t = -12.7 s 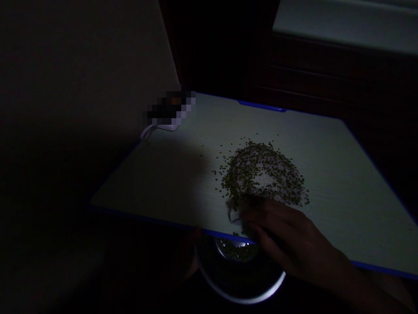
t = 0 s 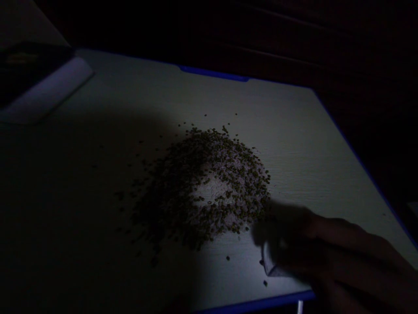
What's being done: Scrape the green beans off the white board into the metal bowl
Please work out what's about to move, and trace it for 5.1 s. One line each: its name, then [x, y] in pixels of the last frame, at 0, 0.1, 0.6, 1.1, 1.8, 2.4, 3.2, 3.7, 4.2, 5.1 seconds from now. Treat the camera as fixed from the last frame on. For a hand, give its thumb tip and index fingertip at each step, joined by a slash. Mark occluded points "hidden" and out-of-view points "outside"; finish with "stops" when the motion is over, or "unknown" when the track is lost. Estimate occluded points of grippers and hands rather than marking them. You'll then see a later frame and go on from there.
small clear plastic scraper: [276, 257] [274, 249] [260, 255] [260, 280] [237, 247] [239, 271] [266, 282] [260, 290] [236, 297] [208, 294]
metal bowl: hidden hidden hidden [238, 306] [235, 303] [238, 313] outside outside outside outside
right hand: [316, 287]/[285, 266] [322, 273]/[292, 254] [295, 273]/[267, 252] [298, 282]/[262, 291] [287, 267]/[246, 261] [295, 270]/[262, 274] [281, 284]/[260, 286] [280, 300]/[259, 300] [264, 308]/[237, 310] [239, 309]/[201, 312]

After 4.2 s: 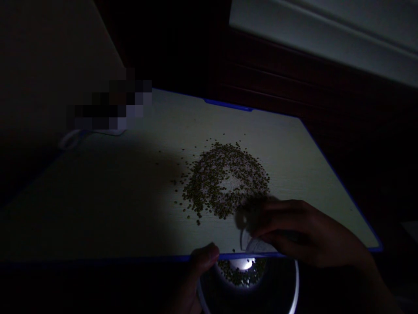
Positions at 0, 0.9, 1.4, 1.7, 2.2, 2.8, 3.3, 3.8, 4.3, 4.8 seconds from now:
small clear plastic scraper: [250, 238] [234, 234] [235, 239] [237, 229] [257, 191] [246, 210] [250, 213] [250, 214] [247, 218] [240, 217]
small cluster of green beans: hidden hidden hidden hidden hidden [243, 220] [241, 224] [242, 225] [241, 228] [241, 230]
left hand: [205, 245]/[220, 241] [219, 239]/[231, 230] [215, 239]/[227, 229] [209, 241]/[225, 235] [198, 249]/[210, 238] [203, 245]/[213, 235] [200, 247]/[210, 236] [204, 245]/[217, 242] [206, 248]/[221, 241] unknown
right hand: [266, 243]/[251, 244] [252, 243]/[232, 240] [257, 247]/[235, 250] [263, 238]/[243, 236] [273, 201]/[262, 196] [264, 219]/[249, 213] [268, 223]/[255, 219] [265, 224]/[253, 219] [264, 228]/[247, 225] [260, 226]/[242, 218]

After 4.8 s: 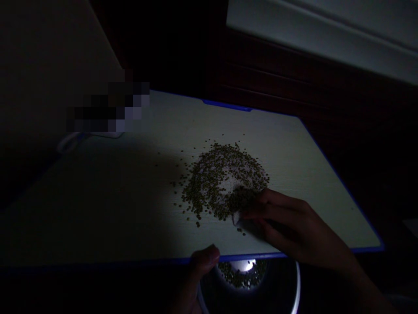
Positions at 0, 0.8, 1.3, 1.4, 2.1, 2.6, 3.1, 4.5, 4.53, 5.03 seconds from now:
small clear plastic scraper: [240, 218] [242, 225] [248, 223] [249, 226] [249, 237] [248, 239] [248, 239] [244, 231] [244, 230] [242, 238]
small cluster of green beans: [241, 231] [242, 237] [241, 243] [241, 243] [242, 247] [242, 247] [242, 247] [240, 244] [240, 244] [240, 253]
right hand: [260, 227]/[242, 220] [261, 234]/[241, 229] [267, 233]/[249, 231] [268, 234]/[249, 233] [266, 241]/[247, 242] [265, 245]/[245, 247] [263, 244]/[244, 246] [264, 240]/[244, 241] [263, 240]/[243, 241] [263, 247]/[242, 252]

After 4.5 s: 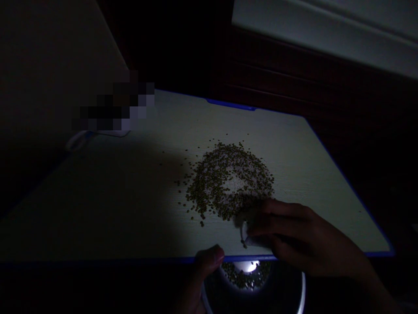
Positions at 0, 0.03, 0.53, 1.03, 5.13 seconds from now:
small clear plastic scraper: [248, 231] [248, 231] [247, 239] [245, 241] [256, 214]
small cluster of green beans: [244, 245] [244, 245] [244, 254] hidden hidden
left hand: [222, 244]/[236, 245] [221, 243]/[236, 243] [219, 243]/[232, 244] [220, 250]/[224, 252] unknown
right hand: [268, 241]/[248, 242] [268, 241]/[248, 242] [268, 249]/[246, 253] [268, 247]/[241, 248] [276, 219]/[263, 216]

